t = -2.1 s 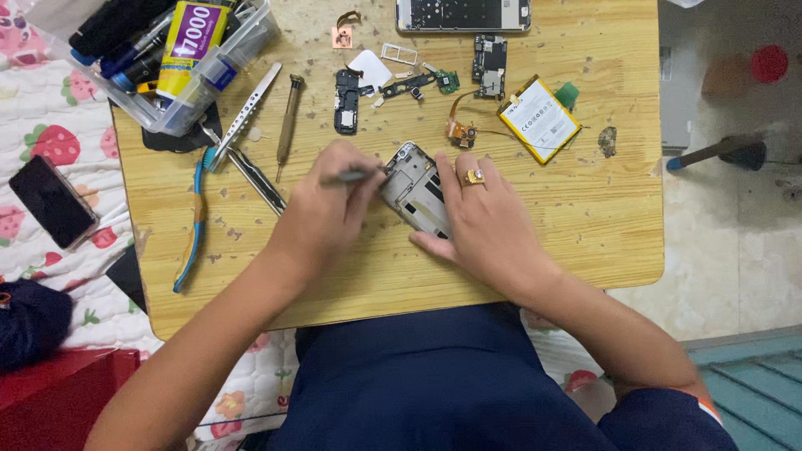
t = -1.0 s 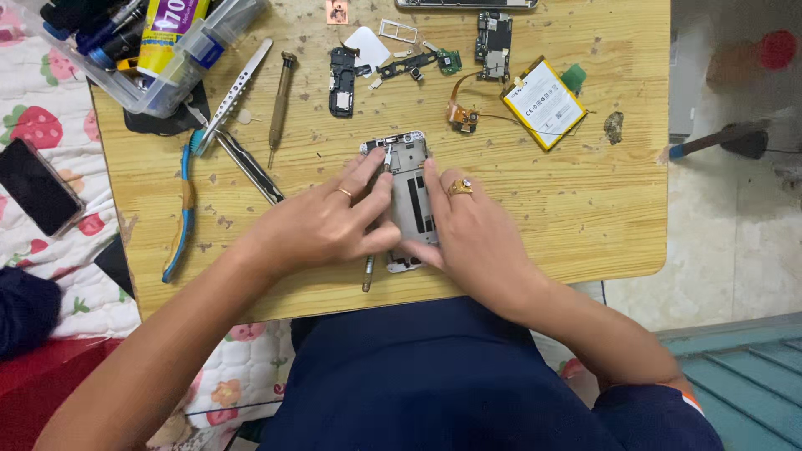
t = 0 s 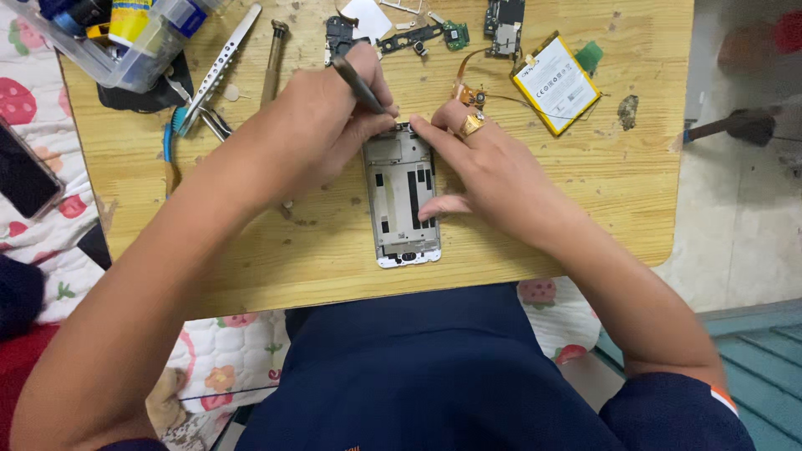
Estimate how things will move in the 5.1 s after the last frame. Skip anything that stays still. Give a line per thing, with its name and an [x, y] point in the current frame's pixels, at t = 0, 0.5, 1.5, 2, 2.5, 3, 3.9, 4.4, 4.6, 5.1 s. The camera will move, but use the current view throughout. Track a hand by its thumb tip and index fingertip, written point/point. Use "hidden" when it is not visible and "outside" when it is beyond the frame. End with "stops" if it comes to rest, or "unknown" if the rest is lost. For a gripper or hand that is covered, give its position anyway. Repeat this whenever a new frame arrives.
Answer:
gray metal precision knife: [363, 90] [369, 211] [372, 156] [383, 217] [343, 79] [373, 145] [388, 209] [388, 210] [387, 210] [375, 214]
left hand: [386, 119]/[378, 107] [384, 178]/[370, 186] [372, 158]/[379, 153] [393, 196]/[386, 205] [380, 116]/[371, 101] [393, 141]/[381, 146] [393, 195]/[386, 207] [391, 192]/[382, 209] [389, 189]/[380, 211] [380, 191]/[377, 204]
right hand: [418, 216]/[418, 121] [410, 220]/[420, 120] [408, 219]/[419, 119] [408, 218]/[420, 120] [407, 221]/[421, 121] [407, 223]/[420, 120] [409, 220]/[419, 121] [415, 161]/[423, 122] [405, 130]/[419, 125] [410, 124]/[420, 127]

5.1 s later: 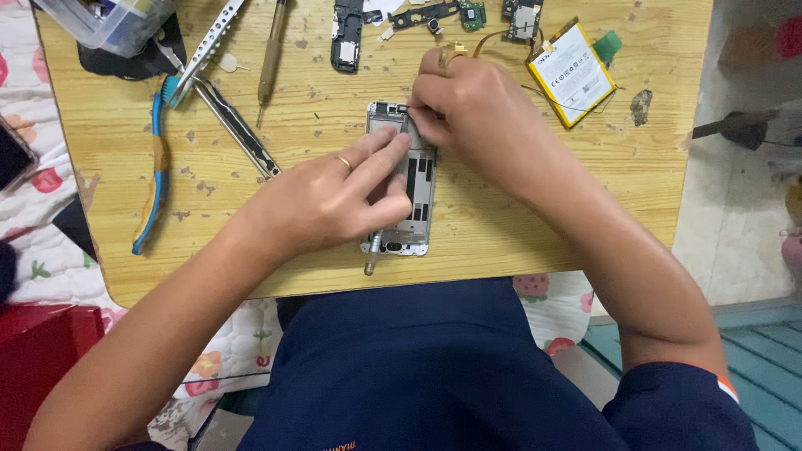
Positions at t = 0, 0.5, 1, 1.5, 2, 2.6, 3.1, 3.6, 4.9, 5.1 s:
gray metal precision knife: [383, 200] [338, 129] [343, 130] [339, 116] [332, 110] [323, 97] [405, 90] stops
left hand: [389, 176]/[385, 190] [371, 131]/[360, 116] [377, 131]/[368, 119] [376, 119]/[364, 109] [369, 113]/[356, 101] [362, 107]/[355, 95] [396, 109]/[378, 101] [406, 109]/[373, 101] [405, 102]/[377, 101] [402, 98]/[381, 94]
right hand: [420, 107]/[432, 111] [414, 101]/[436, 109] [414, 103]/[431, 108] [416, 100]/[429, 106] [411, 104]/[427, 104] [415, 97]/[420, 99] [421, 102]/[426, 105] [428, 105]/[435, 106] [423, 111]/[429, 118] [421, 110]/[429, 117]

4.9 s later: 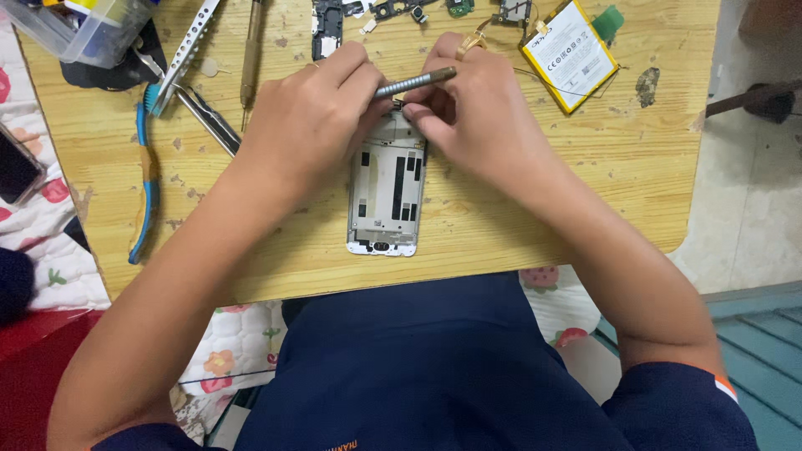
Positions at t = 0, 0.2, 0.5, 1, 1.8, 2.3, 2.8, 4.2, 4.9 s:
white phone screen and frame assembly: [388, 179] [388, 178] [392, 179] [424, 189] [442, 147] [440, 139] [447, 127] [496, 97] [434, 116]
gray metal precision knife: [395, 89] [393, 86] [365, 61] [349, 100] outside outside [193, 7] [215, 47] [202, 82]
tiny rectangular earpiece speaker: hidden hidden [375, 86] [372, 117] [375, 64] stops
left hand: [390, 97]/[361, 98] [386, 93]/[365, 90] [361, 80]/[336, 86] [363, 115]/[340, 131] [321, 14]/[299, 30] [180, 73]/[207, 11] [213, 39]/[200, 1] [270, 65]/[257, 56] [363, 86]/[359, 53]
right hand: [411, 106]/[417, 113] [409, 105]/[417, 111] [410, 112]/[413, 104] [417, 133]/[427, 95] [446, 181]/[423, 126] [430, 169]/[433, 111] [427, 168]/[463, 102] [560, 47]/[434, 66] [467, 54]/[381, 91]

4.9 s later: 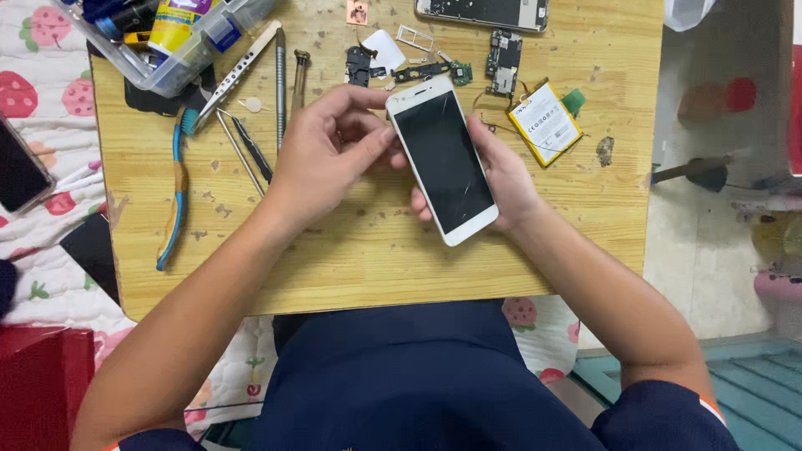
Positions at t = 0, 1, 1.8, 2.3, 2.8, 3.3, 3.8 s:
white phone screen and frame assembly: [442, 159] [456, 163] [460, 161] [456, 159] [457, 157] [464, 154] [464, 153]
left hand: [393, 130]/[392, 106] outside [384, 56]/[382, 35] [352, 47]/[374, 44] [352, 42]/[374, 51] [354, 55]/[377, 39] [366, 36]/[375, 43]
right hand: [472, 114]/[400, 137] [490, 111]/[420, 137] [493, 110]/[425, 133] [497, 111]/[417, 134] [502, 114]/[417, 126] [508, 112]/[425, 132] [510, 111]/[425, 126]

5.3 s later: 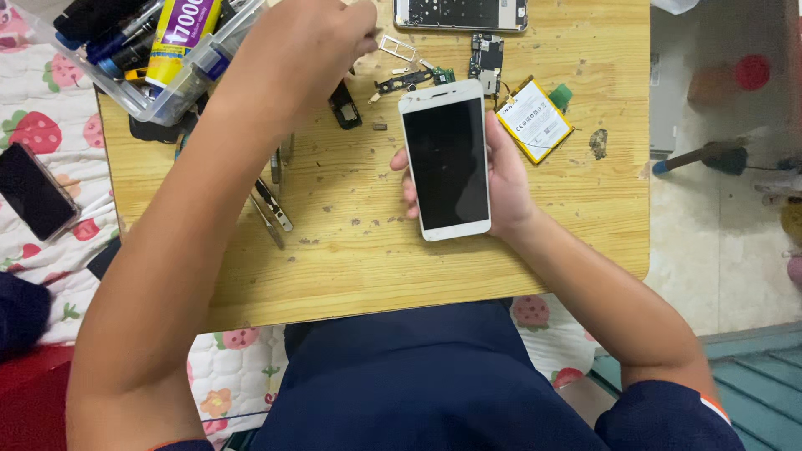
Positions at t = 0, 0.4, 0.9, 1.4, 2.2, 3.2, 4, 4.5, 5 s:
white phone screen and frame assembly: [446, 160] [450, 153] [447, 150] [435, 146] [478, 120] [477, 121] [483, 118] stops
thin metal pry card: hidden [346, 18] [338, 30] [357, 104] [403, 140] [407, 144] [401, 121] [412, 137] [412, 137]
left hand: [360, 36]/[340, 46] [344, 30]/[334, 38] [343, 43]/[346, 41] [370, 94]/[347, 102] [410, 136]/[382, 146] [411, 137]/[382, 146] [396, 130]/[397, 114] [405, 133]/[382, 152] [407, 135]/[385, 155]
right hand: [487, 112]/[403, 131] [488, 106]/[412, 123] [489, 104]/[407, 115] [497, 84]/[394, 112] [541, 70]/[495, 23] [542, 70]/[505, 21] [549, 72]/[509, 19] [546, 75]/[510, 24] [550, 75]/[512, 25]

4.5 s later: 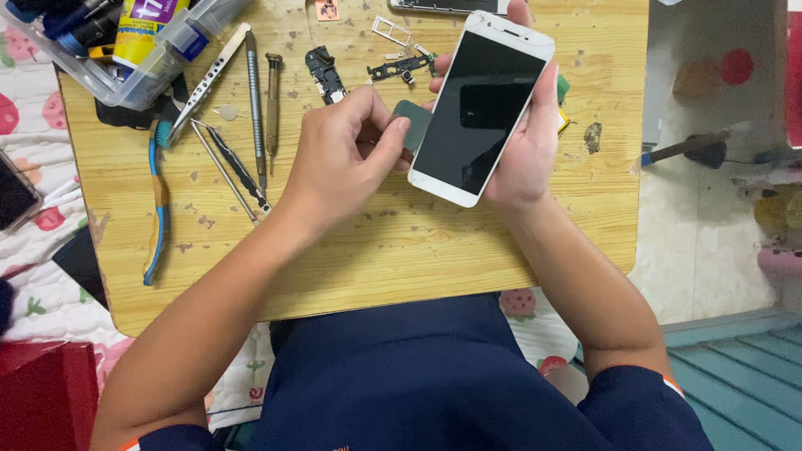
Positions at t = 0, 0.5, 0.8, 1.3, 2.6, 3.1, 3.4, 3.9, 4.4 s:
white phone screen and frame assembly: [481, 109] [484, 108] [482, 110] [487, 108] [489, 110] [489, 118] [488, 121] [470, 134] [456, 143]
thin metal pry card: [411, 127] [411, 126] [407, 127] [413, 128] [415, 131] [418, 128] [419, 127] [415, 107] [411, 100]
left hand: [403, 122]/[379, 142] [406, 124]/[382, 146] [411, 128]/[386, 147] [408, 128]/[386, 148] [409, 132]/[392, 148] [419, 139]/[402, 144] [421, 135]/[400, 144] [418, 114]/[401, 121] [414, 109]/[399, 110]
right hand: [552, 64]/[515, 7] [556, 64]/[517, 8] [560, 73]/[525, 12] [565, 69]/[525, 10] [568, 77]/[525, 17] [563, 85]/[525, 28] [561, 90]/[519, 36] [536, 103]/[491, 53] [520, 111]/[479, 61]

